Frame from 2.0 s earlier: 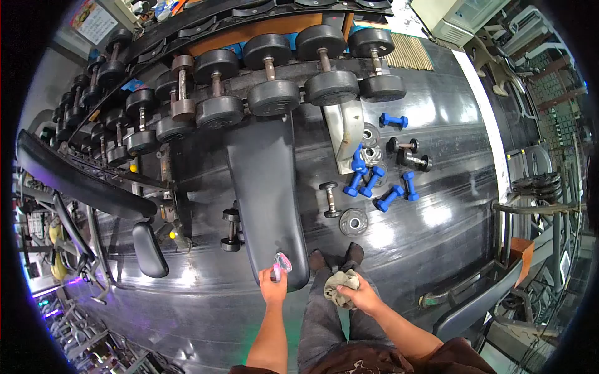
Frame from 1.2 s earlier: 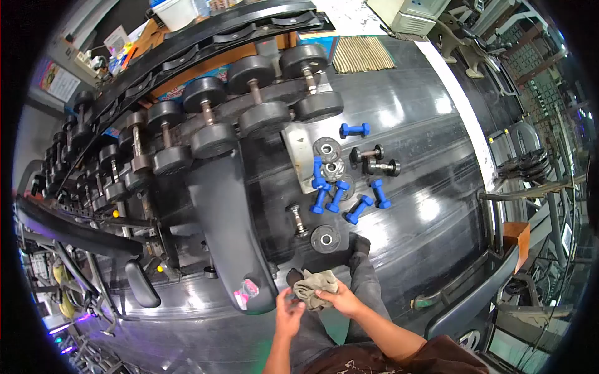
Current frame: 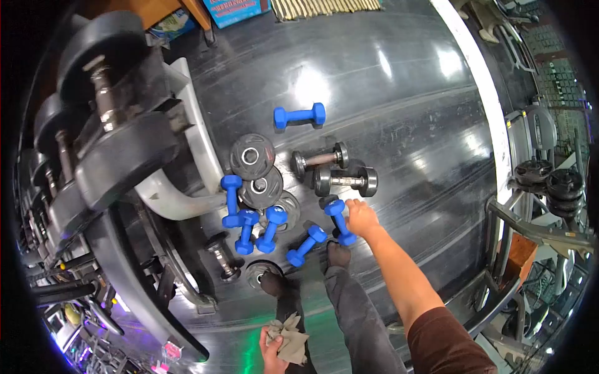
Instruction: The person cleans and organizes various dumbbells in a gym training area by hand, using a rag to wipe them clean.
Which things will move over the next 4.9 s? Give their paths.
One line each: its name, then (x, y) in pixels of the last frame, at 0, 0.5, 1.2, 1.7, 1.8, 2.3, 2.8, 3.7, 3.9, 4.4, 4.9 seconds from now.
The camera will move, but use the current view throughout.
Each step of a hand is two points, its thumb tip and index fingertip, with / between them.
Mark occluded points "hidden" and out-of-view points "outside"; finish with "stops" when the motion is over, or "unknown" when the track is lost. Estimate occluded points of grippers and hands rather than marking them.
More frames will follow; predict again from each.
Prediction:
gray-beige cleaning rag: (288, 338) (301, 326) (293, 346) outside outside hidden hidden hidden hidden hidden hidden
black dumbbell with chrome handle: (345, 181) (346, 181) (373, 214) outside outside hidden hidden hidden hidden hidden hidden
left hand: (279, 338)/(274, 328) (292, 326)/(288, 320) (292, 346)/(284, 332) outside outside unknown
right hand: (348, 217)/(350, 206) (343, 185)/(341, 176) (366, 217)/(369, 212) outside outside unknown

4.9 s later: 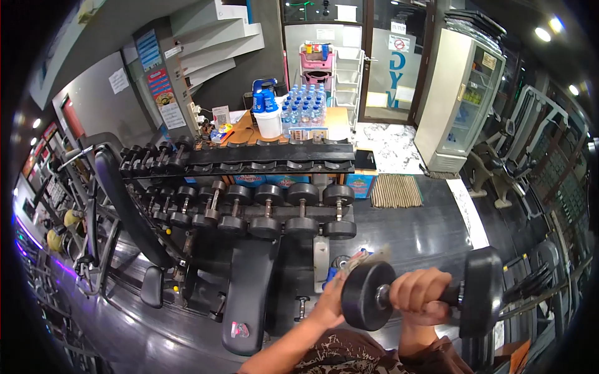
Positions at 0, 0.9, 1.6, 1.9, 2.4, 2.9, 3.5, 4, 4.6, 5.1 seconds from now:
gray-beige cleaning rag: (360, 262) (369, 250) (301, 250) (243, 209) (246, 217) (247, 155) (267, 159) (262, 161) (258, 125) (263, 137)
black dumbbell with chrome handle: (423, 295) (411, 207) (345, 187) (300, 178) (270, 157) (293, 126) (308, 117) (303, 118) (310, 122) (320, 126)
left hand: (352, 281)/(352, 255) (368, 281)/(377, 261) (293, 232)/(307, 234) (232, 204)/(248, 203) (236, 210)/(253, 207) (250, 157)/(244, 150) (273, 164)/(268, 158) (266, 167)/(262, 157) (261, 129)/(256, 121) (275, 136)/(274, 138)
right hand: (430, 308)/(428, 308) (425, 204)/(424, 213) (358, 176)/(356, 186) (311, 170)/(310, 180) (277, 147)/(278, 159) (296, 122)/(298, 130) (310, 114)/(311, 119) (305, 116)/(306, 120) (312, 119)/(313, 123) (322, 124)/(322, 128)

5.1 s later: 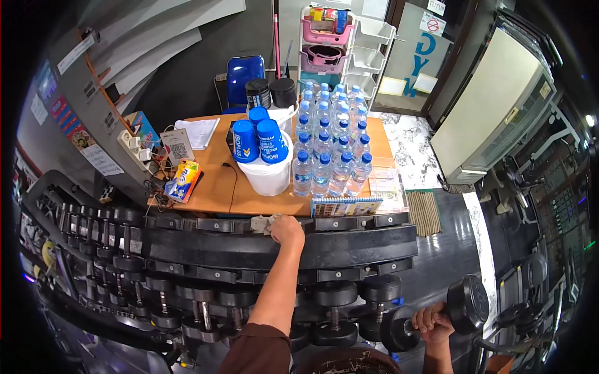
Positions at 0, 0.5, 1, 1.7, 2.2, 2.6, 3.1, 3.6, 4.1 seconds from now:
gray-beige cleaning rag: (266, 224) (268, 221) (275, 248) (226, 244) (226, 243) (225, 243) (226, 243) (217, 309) outside
black dumbbell with chrome handle: (433, 319) (419, 319) (408, 321) (295, 266) (273, 256) stops
left hand: (290, 223)/(286, 224) (275, 233)/(270, 220) (270, 250)/(267, 234) (235, 256)/(218, 237) (234, 254)/(217, 235) (236, 255)/(217, 237) (236, 255)/(218, 237) (225, 309)/(208, 303) outside
right hand: (437, 317)/(435, 320) (424, 317)/(423, 320) (406, 320)/(406, 326) (280, 256)/(288, 261) (259, 243)/(265, 246) (257, 242)/(261, 248) (279, 266)/(285, 255) (332, 340)/(331, 333) outside

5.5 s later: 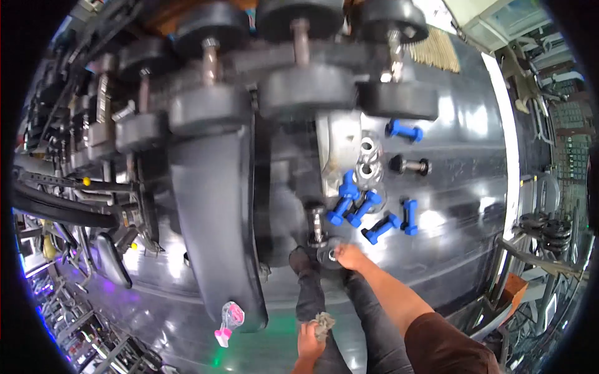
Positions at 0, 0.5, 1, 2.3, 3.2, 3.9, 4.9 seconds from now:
black dumbbell with chrome handle: (317, 225) (315, 222) (327, 260) hidden hidden hidden hidden
right hand: (335, 253)/(338, 252) (308, 225)/(321, 217) (322, 265)/(322, 267) unknown

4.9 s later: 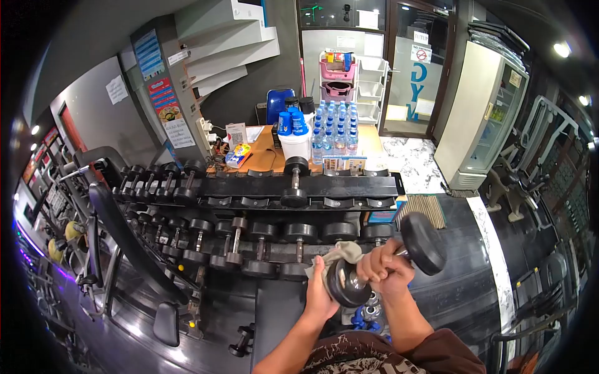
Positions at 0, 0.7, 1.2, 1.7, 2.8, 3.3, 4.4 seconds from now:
gray-beige cleaning rag: (335, 259) (374, 232) (305, 229) (291, 241) (325, 202) (327, 176) (346, 195)
black dumbbell with chrome handle: (385, 264) (391, 228) (348, 237) (338, 236) (355, 180) (387, 184) (387, 191)
left hand: (318, 257)/(340, 249) (384, 268)/(383, 237) (310, 218)/(309, 212) (297, 240)/(302, 237) (317, 191)/(325, 195) (333, 180)/(322, 176) (352, 204)/(348, 197)
right hand: (388, 257)/(388, 265) (404, 211)/(402, 226) (359, 217)/(360, 233) (352, 217)/(349, 231) (358, 170)/(358, 176) (389, 178)/(390, 182) (387, 186)/(387, 190)

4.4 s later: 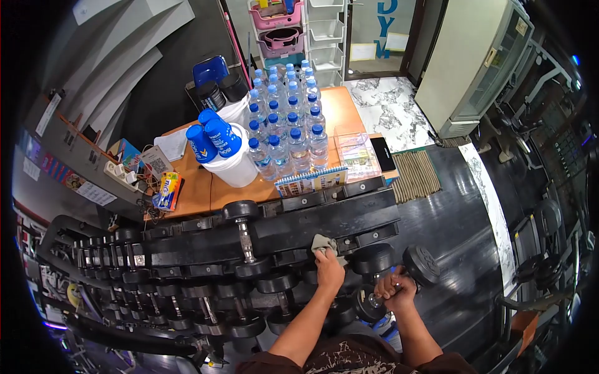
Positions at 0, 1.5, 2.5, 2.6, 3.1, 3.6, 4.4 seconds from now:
gray-beige cleaning rag: (326, 248) (338, 236) (300, 199) (303, 200) (321, 198) (299, 278) (277, 328)
black dumbbell with chrome handle: (396, 286) (405, 293) (399, 294) (397, 292) (391, 291) (366, 258) (304, 226)
left hand: (337, 262)/(329, 251) (337, 248)/(336, 230) (306, 213)/(302, 207) (306, 213)/(303, 210) (322, 212)/(321, 205) (291, 286)/(295, 270) (268, 339)/(265, 326)
right hand: (396, 277)/(396, 281) (401, 285)/(401, 291) (395, 289)/(395, 294) (393, 287)/(393, 291) (385, 286)/(385, 292) (349, 252)/(357, 257) (293, 222)/(298, 225)

